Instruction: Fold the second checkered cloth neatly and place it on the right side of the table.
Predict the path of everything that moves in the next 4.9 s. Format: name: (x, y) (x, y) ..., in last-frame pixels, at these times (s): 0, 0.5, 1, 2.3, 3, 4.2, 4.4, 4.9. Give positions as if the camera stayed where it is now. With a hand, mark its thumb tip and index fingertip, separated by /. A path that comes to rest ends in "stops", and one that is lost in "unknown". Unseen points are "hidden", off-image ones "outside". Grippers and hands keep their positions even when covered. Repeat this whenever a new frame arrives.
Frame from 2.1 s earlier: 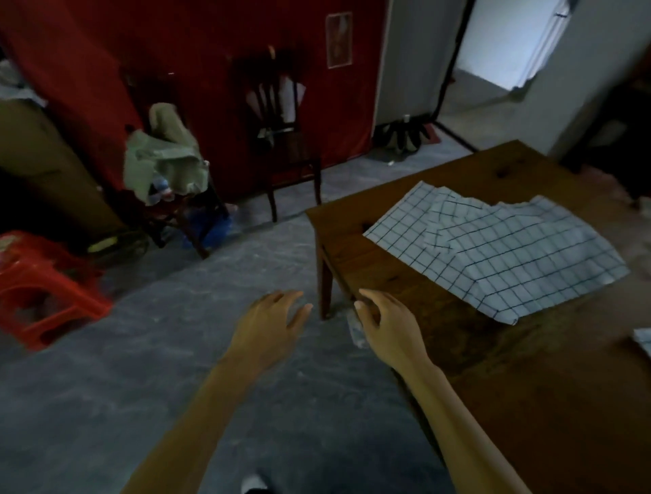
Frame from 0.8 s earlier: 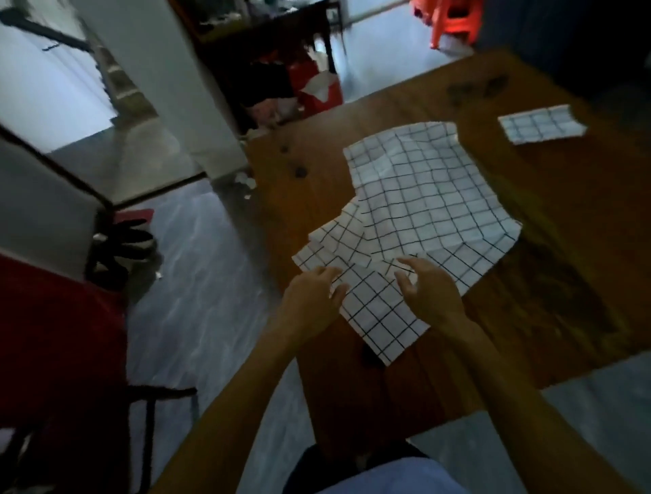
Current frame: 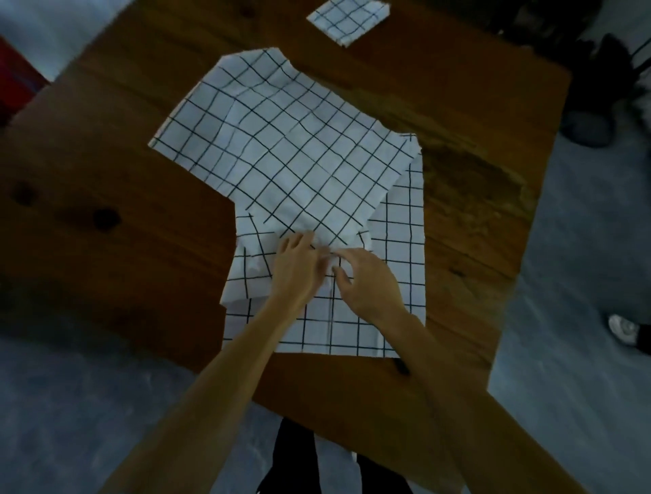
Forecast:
white checkered cloth: (290, 148) (291, 144) (291, 164) (331, 246) (330, 252) (328, 273) (318, 279) (315, 279)
left hand: (326, 259)/(324, 253) (316, 233)/(321, 224) (203, 174)/(208, 144) (202, 10)/outside (259, 113)/(276, 105) (321, 227)/(316, 193) (302, 240)/(291, 198) (292, 221)/(283, 189)
right hand: (334, 264)/(335, 249) (333, 230)/(327, 211) (382, 184)/(375, 185) (471, 94)/(471, 101) (427, 193)/(423, 184) (329, 221)/(341, 195) (321, 236)/(338, 209) (356, 238)/(374, 214)

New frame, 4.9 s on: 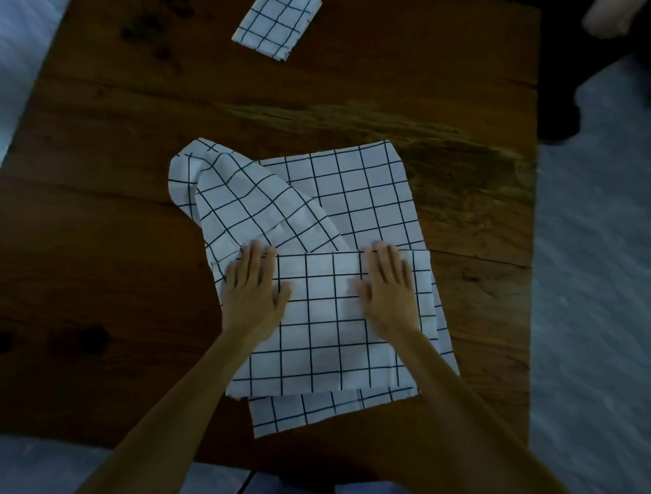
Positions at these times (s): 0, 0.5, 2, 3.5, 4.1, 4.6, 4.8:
white checkered cloth: (328, 322) (331, 321) (338, 318) (327, 313) (351, 278) (380, 359) (375, 363)
left hand: (287, 282)/(267, 248) (291, 281)/(276, 247) (323, 268)/(316, 243) (343, 253)/(374, 234) (343, 206)/(369, 227) (385, 230)/(428, 261) (410, 189)/(451, 138)
right hand: (359, 278)/(370, 245) (359, 271)/(365, 241) (384, 269)/(390, 242) (399, 320)/(444, 275) (435, 243)/(421, 201) (447, 256)/(433, 227) (437, 253)/(420, 241)

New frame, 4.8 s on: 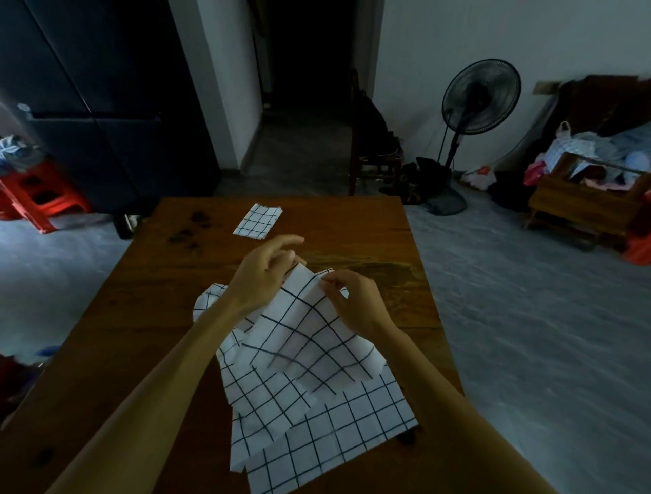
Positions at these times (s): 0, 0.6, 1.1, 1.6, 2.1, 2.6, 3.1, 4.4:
white checkered cloth: (308, 334) (289, 309) (295, 310) (302, 316) (302, 315) (302, 318) (309, 311) (333, 314)
left hand: (296, 252)/(305, 239) (289, 261)/(295, 258) (283, 257)/(287, 253) (302, 269)/(307, 263) (305, 277)/(310, 269) (291, 268)/(295, 260) (307, 248)/(313, 236) (329, 296)/(316, 260)
right hand: (323, 282)/(319, 281) (309, 280)/(308, 289) (354, 326)/(359, 341) (332, 302)/(333, 313) (334, 305)/(330, 309) (357, 321)/(362, 337) (336, 305)/(350, 320) (332, 281)/(329, 284)

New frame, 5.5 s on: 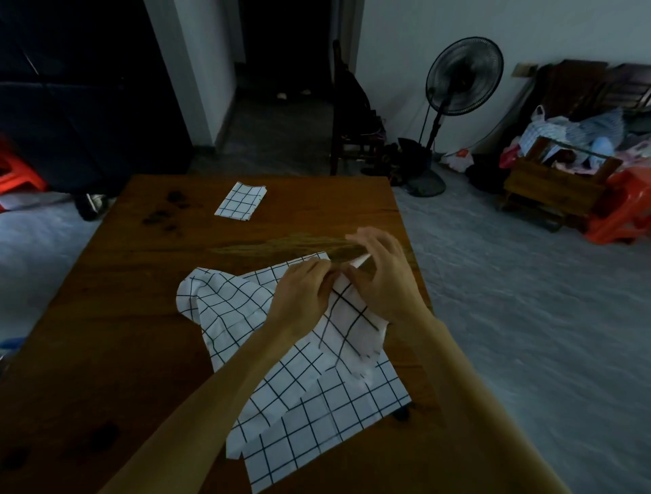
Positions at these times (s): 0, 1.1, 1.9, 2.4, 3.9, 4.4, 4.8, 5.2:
white checkered cloth: (352, 321) (344, 302) (341, 309) (334, 303) (328, 297) (332, 293) (327, 295) (316, 299)
left hand: (336, 273)/(336, 270) (314, 305)/(312, 310) (314, 300)/(313, 301) (331, 287)/(334, 280) (306, 262)/(310, 259) (304, 261)/(310, 262) (309, 261)/(310, 253) (312, 267)/(314, 255)
right hand: (343, 265)/(346, 244) (366, 248)/(362, 251) (354, 256)/(352, 257) (339, 270)/(335, 271) (342, 278)/(334, 272) (354, 259)/(358, 281) (354, 260)/(358, 244) (329, 265)/(321, 260)

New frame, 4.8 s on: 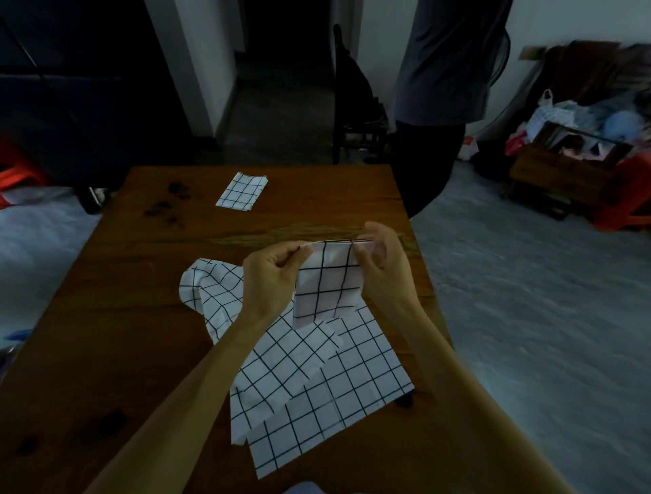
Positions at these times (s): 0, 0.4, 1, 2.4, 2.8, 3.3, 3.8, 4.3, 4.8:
white checkered cloth: (329, 282) (317, 287) (322, 281) (337, 282) (337, 277) (339, 285) (343, 277) (334, 280) (321, 307)
left hand: (309, 248)/(311, 240) (313, 254)/(314, 242) (314, 262)/(313, 256) (293, 291)/(298, 300) (329, 263)/(327, 242) (308, 285)/(310, 277) (318, 277)/(311, 257) (312, 266)/(316, 265) (289, 295)/(292, 294)
right hand: (355, 247)/(359, 231) (330, 253)/(322, 247) (327, 247)/(322, 240) (359, 238)/(356, 236) (345, 251)/(338, 251) (360, 240)/(358, 239) (358, 243)/(354, 239) (355, 254)/(358, 247) (353, 290)/(348, 294)

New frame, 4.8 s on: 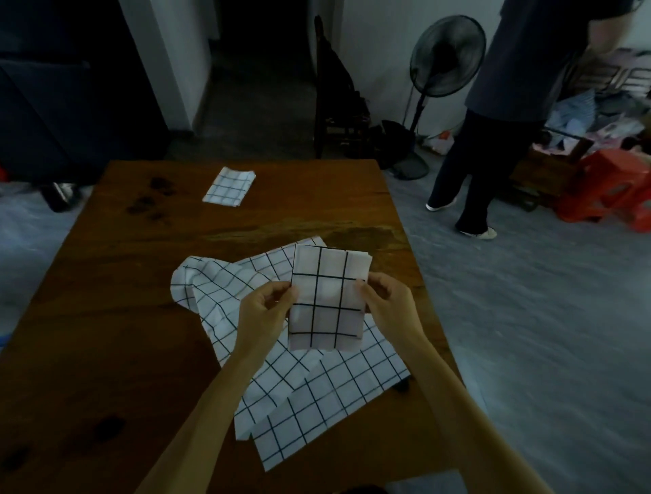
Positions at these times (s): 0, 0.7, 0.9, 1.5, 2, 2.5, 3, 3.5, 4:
white checkered cloth: (328, 299) (512, 365) (618, 388) (633, 299) (543, 184) (474, 120) (416, 88) (344, 71) (301, 74)
left hand: (295, 289)/(298, 287) (472, 346)/(477, 341) (580, 360)/(583, 361) (615, 288)/(604, 278) (534, 182)/(525, 171) (466, 120)/(461, 111) (410, 85)/(408, 75) (340, 67)/(331, 63) (304, 67)/(297, 75)
right hand: (358, 282)/(354, 286) (548, 346)/(538, 341) (650, 365)/outside outside (558, 183)/(554, 170) (481, 117)/(479, 107) (417, 85)/(413, 82) (342, 64)/(337, 68) (291, 72)/(287, 72)

